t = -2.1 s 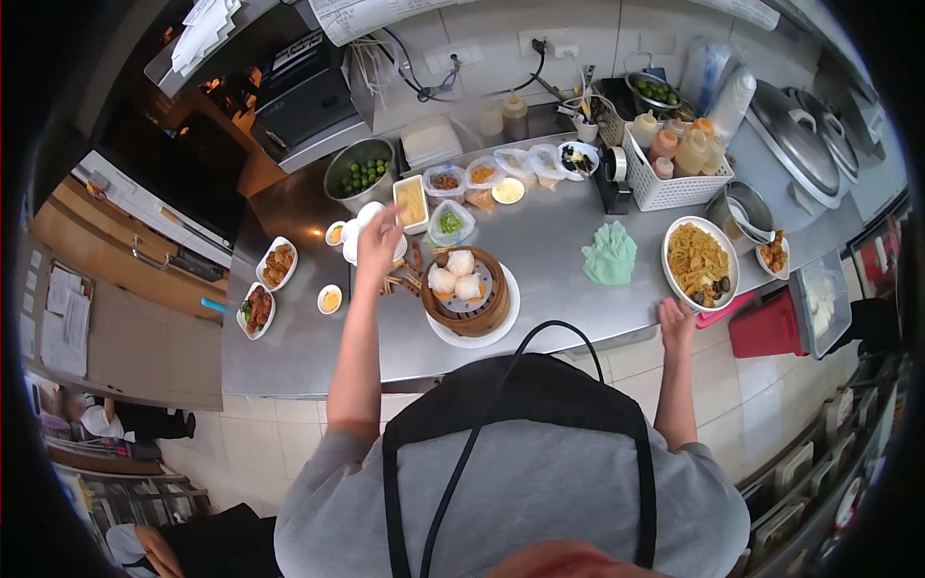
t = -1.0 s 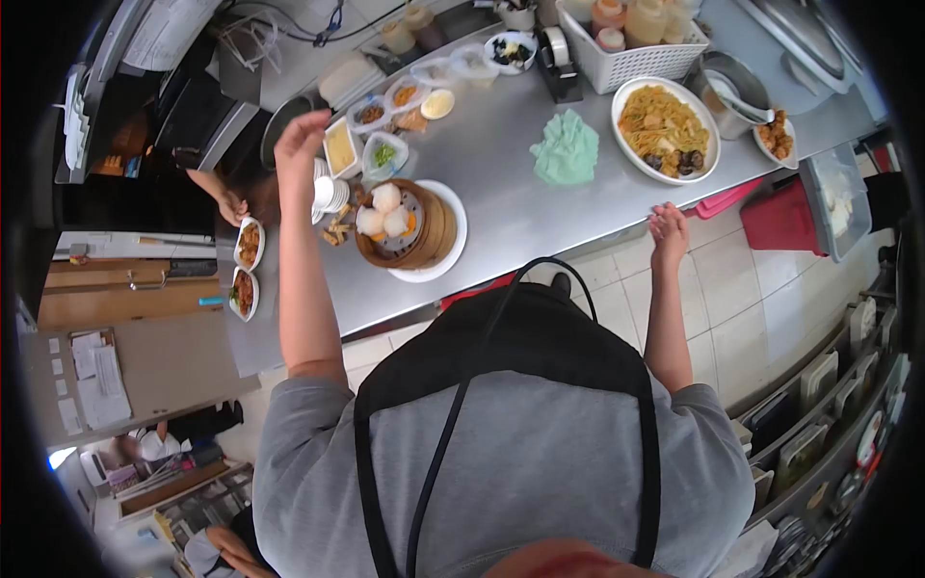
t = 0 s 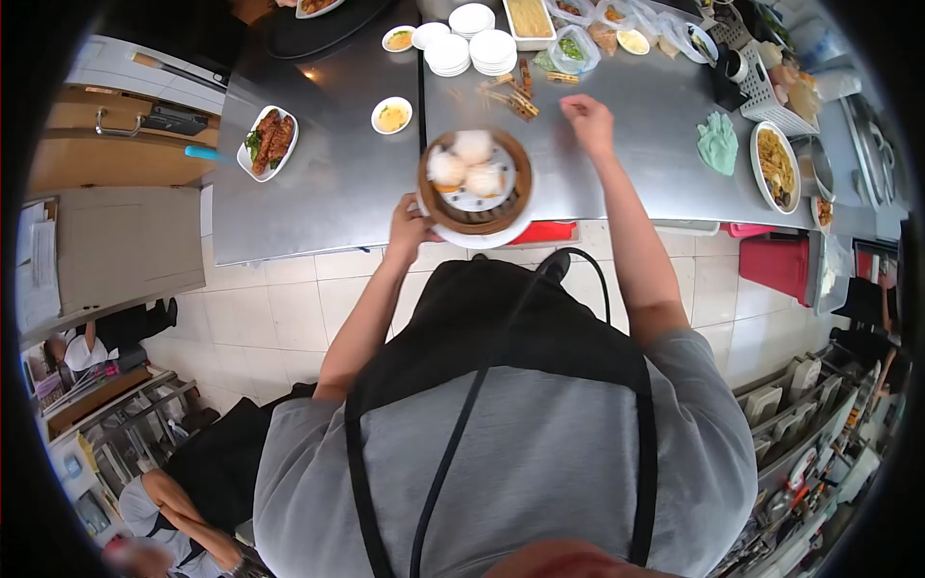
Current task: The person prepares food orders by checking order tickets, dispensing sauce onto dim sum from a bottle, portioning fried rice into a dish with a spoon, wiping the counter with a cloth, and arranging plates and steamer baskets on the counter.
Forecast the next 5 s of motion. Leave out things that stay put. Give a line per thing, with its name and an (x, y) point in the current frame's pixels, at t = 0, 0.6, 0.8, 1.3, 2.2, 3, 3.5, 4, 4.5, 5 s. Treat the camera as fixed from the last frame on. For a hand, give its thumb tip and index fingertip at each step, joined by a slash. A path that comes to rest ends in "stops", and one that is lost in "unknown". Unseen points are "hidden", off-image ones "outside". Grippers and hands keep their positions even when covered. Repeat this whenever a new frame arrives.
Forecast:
bamboo steamer of dumplings on white plate: (476, 184) (430, 179) (428, 179) (428, 177) (428, 177) (268, 190) (220, 149) stops
wooden clothespin: hidden hidden hidden (496, 101) (501, 154) (287, 139) (239, 105) stops
wooden clothespin: hidden hidden hidden hidden hidden hidden hidden (484, 83) (334, 36) hidden
left hand: (436, 217)/(427, 196) (403, 220)/(395, 203) (403, 219)/(395, 204) (406, 217)/(397, 202) (372, 174)/(387, 171) (254, 231)/(270, 230) (257, 225)/(271, 223) (271, 225)/(278, 222) stops
right hand: (565, 107)/(565, 103) (541, 106)/(544, 102) (536, 115)/(540, 106) (502, 113)/(517, 111) (509, 183)/(503, 180) (474, 97)/(470, 93) (472, 75)/(475, 76) (496, 87)/(491, 79) (339, 30)/(336, 29) (353, 47)/(360, 33)

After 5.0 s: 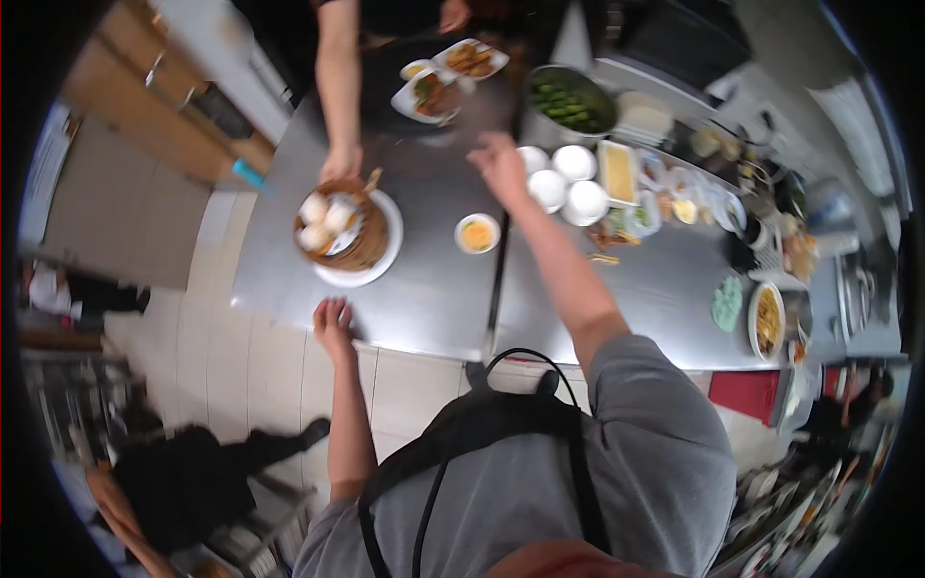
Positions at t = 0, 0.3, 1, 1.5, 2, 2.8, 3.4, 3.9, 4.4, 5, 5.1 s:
left hand: (330, 304)/(328, 299) (334, 281)/(324, 270) (856, 185)/(857, 176) (876, 187)/(871, 175) (853, 178)/(850, 169) (883, 184)/(881, 175) (879, 177)/(878, 174) (859, 172)/(857, 168) (855, 181)/(853, 172) stops
right hand: (474, 157)/(483, 143) (610, 262)/(611, 263) (731, 356)/(744, 336) (720, 327)/(731, 311) stops

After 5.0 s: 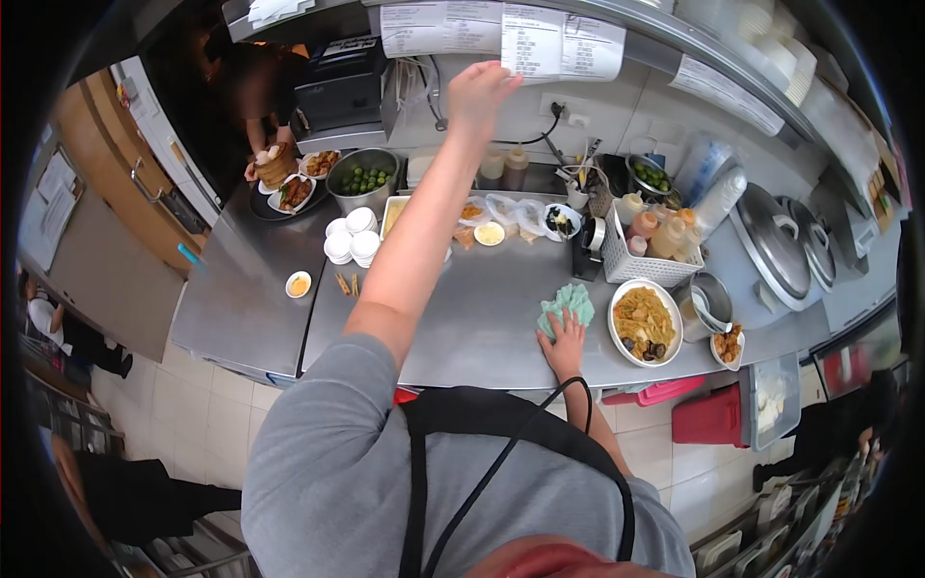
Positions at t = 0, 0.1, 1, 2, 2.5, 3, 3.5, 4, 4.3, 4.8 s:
white paper order ticket: (532, 42) (531, 45) (527, 43) (530, 43) (530, 44) (519, 50) (510, 47) (524, 42) (531, 40) (549, 40)
left hand: (504, 69)/(506, 63) (503, 69)/(504, 66) (501, 70)/(500, 68) (502, 72)/(501, 69) (500, 77)/(500, 76) stops

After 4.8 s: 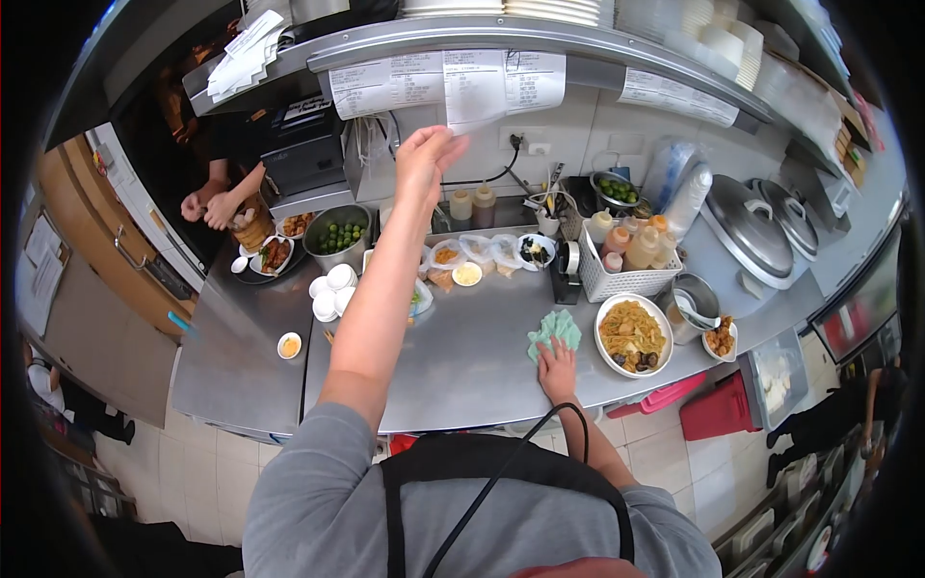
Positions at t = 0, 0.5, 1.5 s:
green cloth: (554, 334) (556, 324) (720, 373)
left hand: (447, 131)/(446, 130) (444, 241)/(449, 242) (609, 346)/(608, 334)
right hand: (541, 358)/(544, 343) (523, 332)/(545, 316) (733, 357)/(732, 360)

